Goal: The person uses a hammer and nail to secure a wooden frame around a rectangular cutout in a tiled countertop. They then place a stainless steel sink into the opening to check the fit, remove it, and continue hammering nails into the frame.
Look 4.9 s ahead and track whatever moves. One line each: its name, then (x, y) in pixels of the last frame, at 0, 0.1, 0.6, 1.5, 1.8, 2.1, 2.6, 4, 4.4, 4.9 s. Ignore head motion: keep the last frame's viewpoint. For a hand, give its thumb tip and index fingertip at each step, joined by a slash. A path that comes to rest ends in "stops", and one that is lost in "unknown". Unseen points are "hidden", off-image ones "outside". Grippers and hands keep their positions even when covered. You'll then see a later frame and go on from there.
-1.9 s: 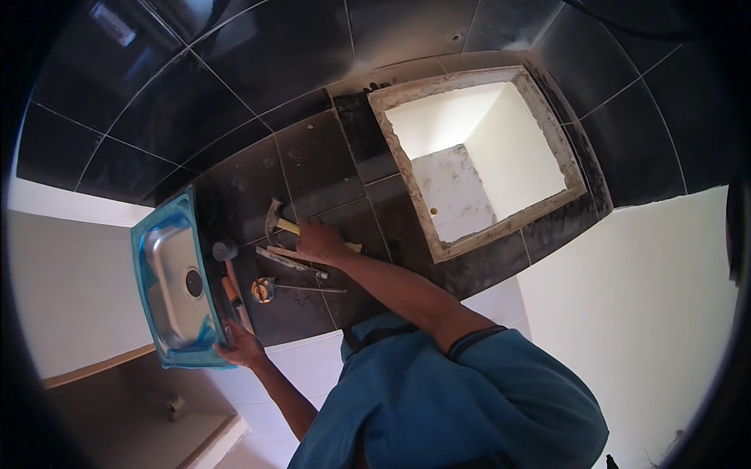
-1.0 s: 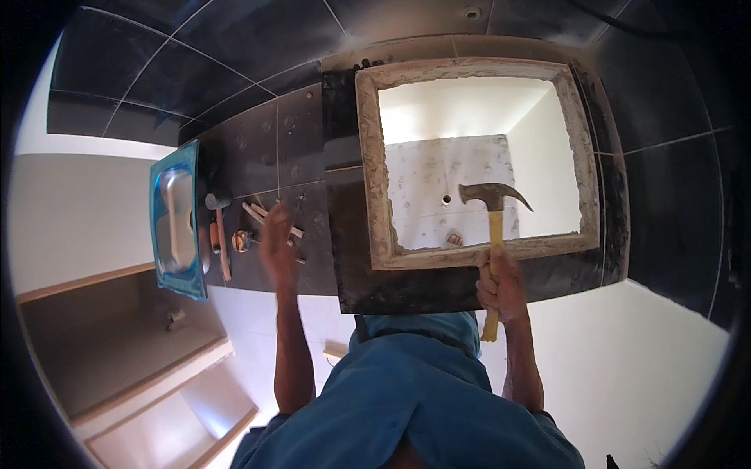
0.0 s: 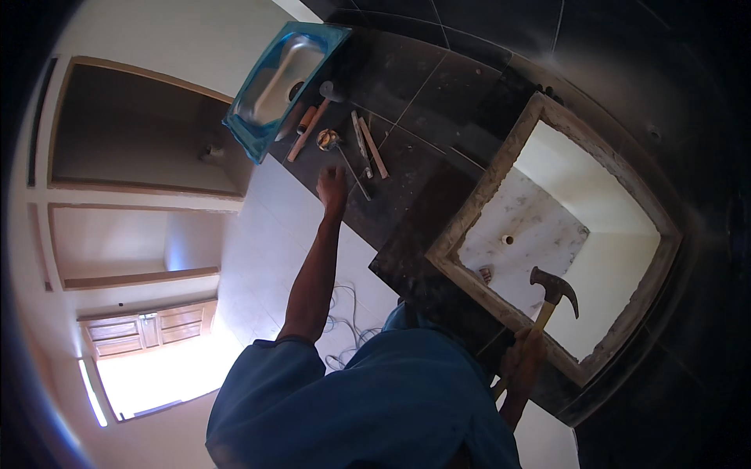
claw hammer with yellow handle: (543, 317) (543, 316) (545, 320) (569, 305) (577, 300) (583, 285) (575, 161) (681, 175) (665, 138) (649, 146)
long steel nail: (354, 174) (354, 174) (331, 173) (543, 101) (545, 105) (547, 109) (531, 118) (542, 110) (534, 100) (531, 100)
left hand: (341, 169)/(336, 171) (345, 158)/(338, 162) (302, 157)/(306, 158) (538, 113)/(528, 94) (536, 122)/(530, 106) (538, 124)/(532, 108) (528, 131)/(526, 117) (533, 122)/(528, 111) (530, 116)/(523, 102) (527, 122)/(517, 110)
right hand: (541, 332)/(521, 339) (540, 332)/(522, 339) (530, 333)/(518, 338) (550, 320)/(540, 324) (558, 313)/(547, 319) (563, 302)/(555, 299) (583, 195)/(586, 193) (663, 199)/(644, 209) (653, 159)/(639, 162) (640, 171)/(618, 181)

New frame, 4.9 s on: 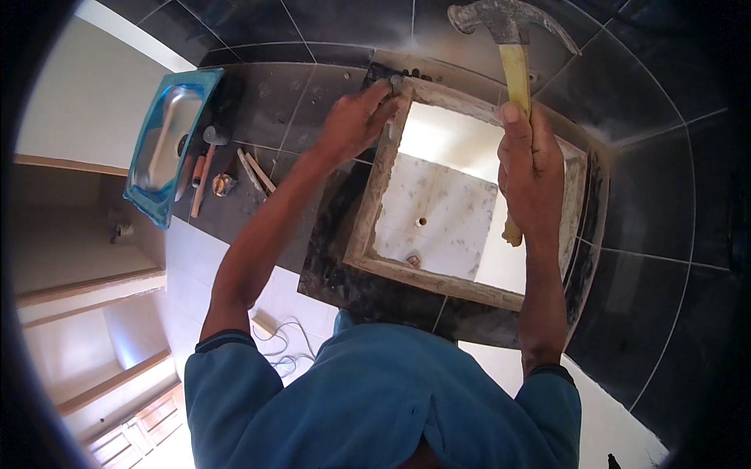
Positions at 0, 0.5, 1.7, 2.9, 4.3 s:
claw hammer with yellow handle: (516, 84) (543, 123) (535, 140) (519, 133) (528, 307)
long steel nail: (395, 86) (405, 103) (397, 109) (376, 99) (335, 232)
left hand: (399, 106)/(387, 98) (406, 122)/(400, 106) (399, 124)/(392, 114) (387, 105)/(383, 99) (330, 216)/(328, 203)
right hand: (512, 108)/(496, 126) (531, 146)/(514, 158) (516, 174)/(505, 173) (514, 159)/(500, 176) (512, 319)/(502, 326)

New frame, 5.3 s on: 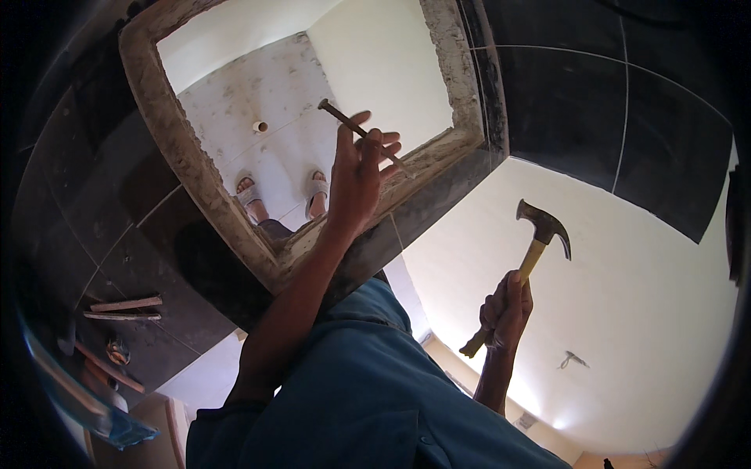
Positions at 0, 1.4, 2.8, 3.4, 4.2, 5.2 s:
claw hammer with yellow handle: (529, 260) (511, 171) (541, 274) (541, 306) (549, 310) (575, 277)
long steel nail: (365, 136) (344, 144) (486, 217) (483, 223) (486, 225) (505, 194)
left hand: (380, 130)/(372, 121) (342, 122)/(346, 126) (489, 219)/(467, 212) (484, 222)/(461, 217) (486, 224)/(462, 218) (501, 202)/(489, 190)
right hand: (519, 273)/(508, 285) (508, 187)/(497, 194) (533, 280)/(523, 280) (522, 309)/(510, 305) (538, 304)/(521, 305) (571, 282)/(549, 290)

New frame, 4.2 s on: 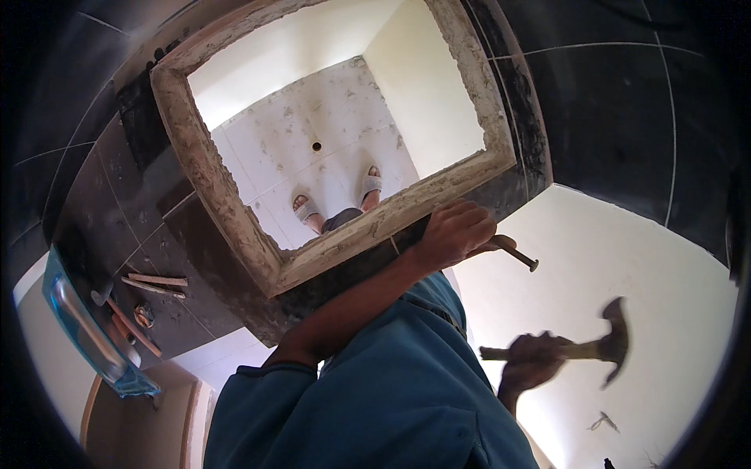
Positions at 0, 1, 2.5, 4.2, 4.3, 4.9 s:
claw hammer with yellow handle: (573, 351) (604, 312) (608, 296) (585, 322) (587, 322) (573, 351)
long steel nail: (506, 247) (529, 213) (503, 233) (483, 257) (482, 258) (476, 264)
left hand: (507, 246)/(479, 238) (526, 223)/(511, 209) (508, 233)/(475, 230) (490, 254)/(453, 251) (490, 253)/(452, 251) (486, 259)/(447, 257)
right hand: (559, 342)/(542, 341) (598, 318)/(573, 327) (601, 300)/(580, 312) (577, 332)/(559, 335) (583, 333)/(564, 337) (559, 359)/(542, 356)

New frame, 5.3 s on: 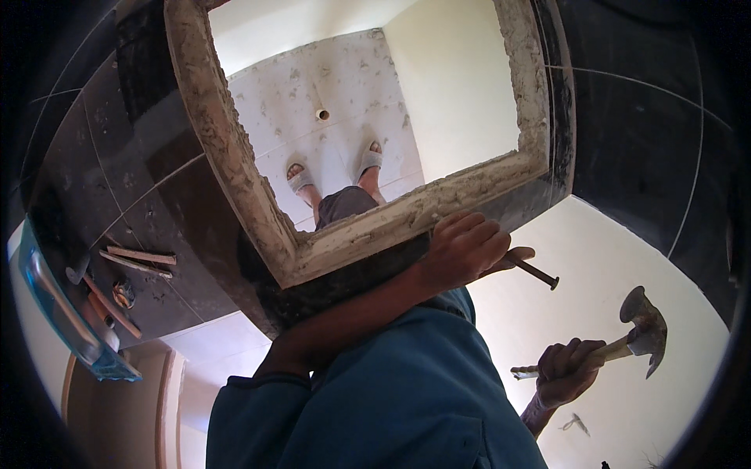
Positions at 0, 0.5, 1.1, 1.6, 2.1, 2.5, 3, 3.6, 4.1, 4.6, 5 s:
claw hammer with yellow handle: (608, 353) (630, 350) (621, 355) (617, 364) (560, 355) (565, 368) (559, 360) (602, 351) (605, 358) (593, 396) (611, 358)
long steel nail: (518, 261) (516, 252) (523, 251) (512, 257) (509, 268) (512, 268) (514, 268) (511, 277) (508, 268) (502, 271) (536, 304)
left hand: (523, 253)/(489, 251) (524, 247)/(490, 246) (526, 237)/(498, 247) (508, 231)/(486, 247) (511, 245)/(495, 254) (512, 249)/(497, 256) (512, 245)/(499, 250) (506, 248)/(489, 257) (504, 236)/(484, 254) (500, 239)/(476, 257) (538, 265)/(517, 274)
right hand: (603, 360)/(578, 360) (625, 352)/(598, 357) (615, 363)/(592, 360) (604, 375)/(584, 376) (559, 368)/(543, 370) (553, 375)/(540, 372) (548, 366)/(537, 365) (598, 356)/(574, 362) (591, 366)/(571, 368) (559, 381)/(547, 378) (604, 367)/(577, 368)

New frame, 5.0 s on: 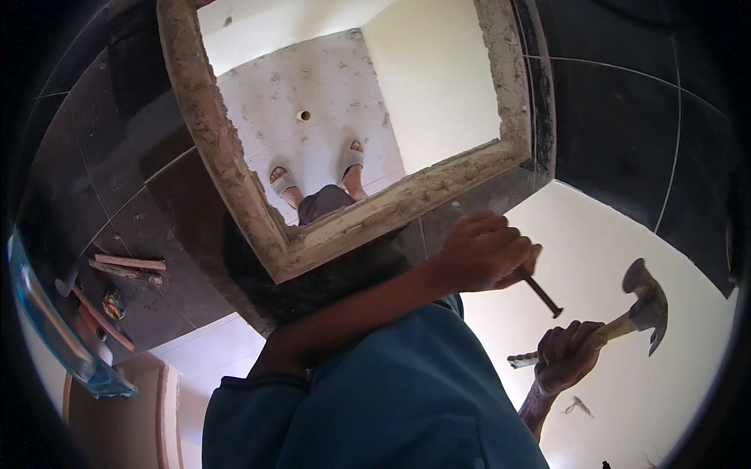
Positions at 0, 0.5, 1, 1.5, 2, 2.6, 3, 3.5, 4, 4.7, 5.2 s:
claw hammer with yellow handle: (610, 331) (604, 328) (639, 357) (604, 357) (596, 323) (609, 321) (620, 335) (626, 334) (618, 329) (627, 341) (569, 345)
long steel nail: (532, 283) (534, 224) (531, 223) (530, 231) (525, 223) (524, 237) (518, 237) (520, 248) (512, 241) (513, 249) (497, 240)
left hand: (530, 245)/(510, 255) (527, 206)/(513, 213) (529, 206)/(515, 214) (527, 211)/(515, 219) (522, 207)/(509, 215) (521, 212)/(502, 226) (517, 213)/(499, 226) (512, 222)/(496, 235) (503, 227)/(497, 228) (502, 231)/(499, 231) (498, 215)/(479, 231)
right hand: (604, 340)/(577, 345) (597, 335)/(573, 341) (623, 353)/(598, 351) (599, 350)/(580, 349) (589, 328)/(567, 332) (602, 324)/(577, 338) (608, 342)/(584, 346) (619, 339)/(593, 346) (609, 334)/(587, 339) (620, 345)/(592, 352) (557, 345)/(544, 347)

